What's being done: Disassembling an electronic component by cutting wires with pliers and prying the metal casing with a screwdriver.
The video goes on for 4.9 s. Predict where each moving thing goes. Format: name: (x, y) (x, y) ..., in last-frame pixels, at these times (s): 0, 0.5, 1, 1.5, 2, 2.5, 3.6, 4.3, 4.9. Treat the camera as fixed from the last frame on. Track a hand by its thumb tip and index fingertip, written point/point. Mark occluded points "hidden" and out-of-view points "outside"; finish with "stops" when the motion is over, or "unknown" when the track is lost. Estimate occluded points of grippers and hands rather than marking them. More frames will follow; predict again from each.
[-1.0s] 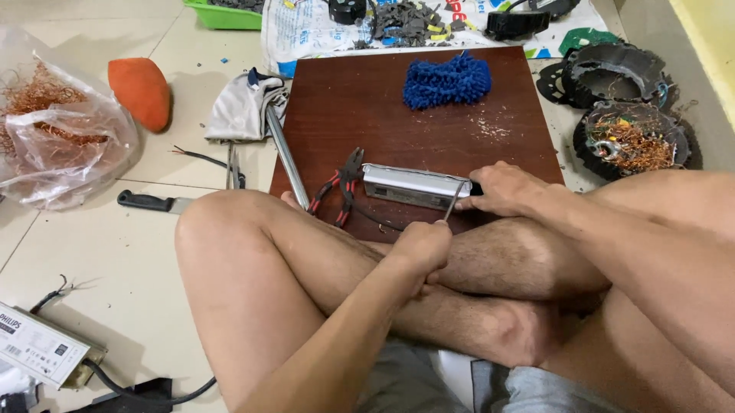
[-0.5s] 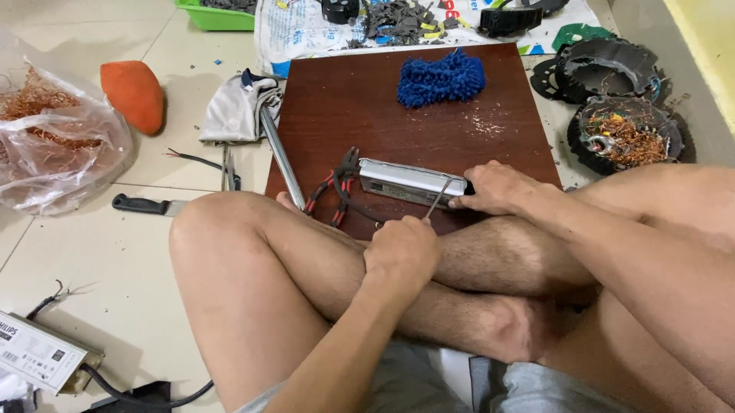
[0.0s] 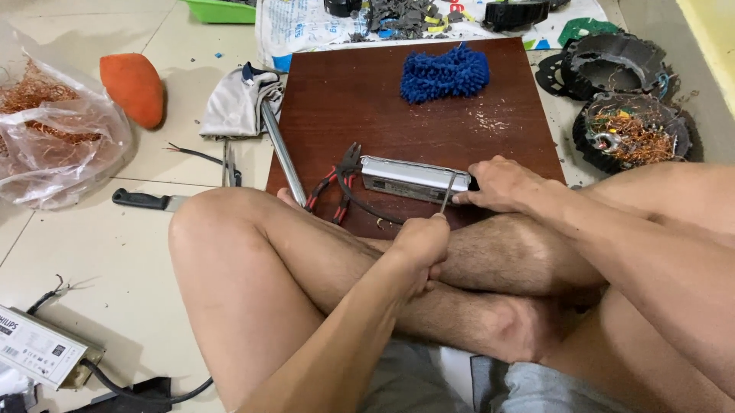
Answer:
silver metal LED driver with black cables: (416, 180) (418, 179) (417, 176) (448, 185) (446, 196) (430, 192) (440, 152) (442, 182) (441, 175)
blue-handled screwdriver: (440, 215) (429, 213) (357, 178) (340, 178) (335, 179) (332, 180) (361, 192) (374, 200) (383, 196)
left hand: (437, 217)/(448, 244) (431, 216)/(419, 236) (371, 175)/(375, 189) (352, 168)/(355, 185) (346, 168)/(347, 184) (344, 173)/(348, 186) (374, 186)/(375, 203) (378, 205)/(380, 214) (382, 200)/(386, 193)
right hand: (459, 201)/(475, 184) (459, 201)/(477, 185) (438, 193)/(440, 167) (482, 178)/(463, 162) (440, 230)/(422, 186) (439, 213)/(418, 175) (413, 168)/(459, 135) (456, 200)/(448, 173) (431, 211)/(455, 170)

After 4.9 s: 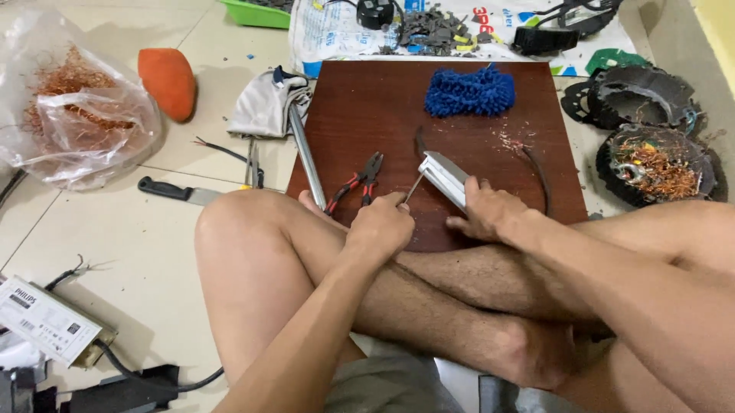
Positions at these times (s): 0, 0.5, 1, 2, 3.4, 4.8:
silver metal LED driver with black cables: (458, 188) (457, 199) (461, 204) (453, 206) (460, 187) (459, 191)
blue-handled screwdriver: (402, 205) (397, 212) (399, 219) (414, 221) (425, 202) (407, 205)
left hand: (402, 209)/(405, 203) (393, 216)/(404, 210) (394, 223)/(404, 215) (413, 226)/(426, 223) (425, 215)/(430, 209) (411, 218)/(421, 207)
right hand: (446, 223)/(473, 185) (462, 225)/(474, 191) (458, 224)/(468, 193) (455, 232)/(448, 189) (456, 213)/(468, 172) (458, 220)/(459, 168)

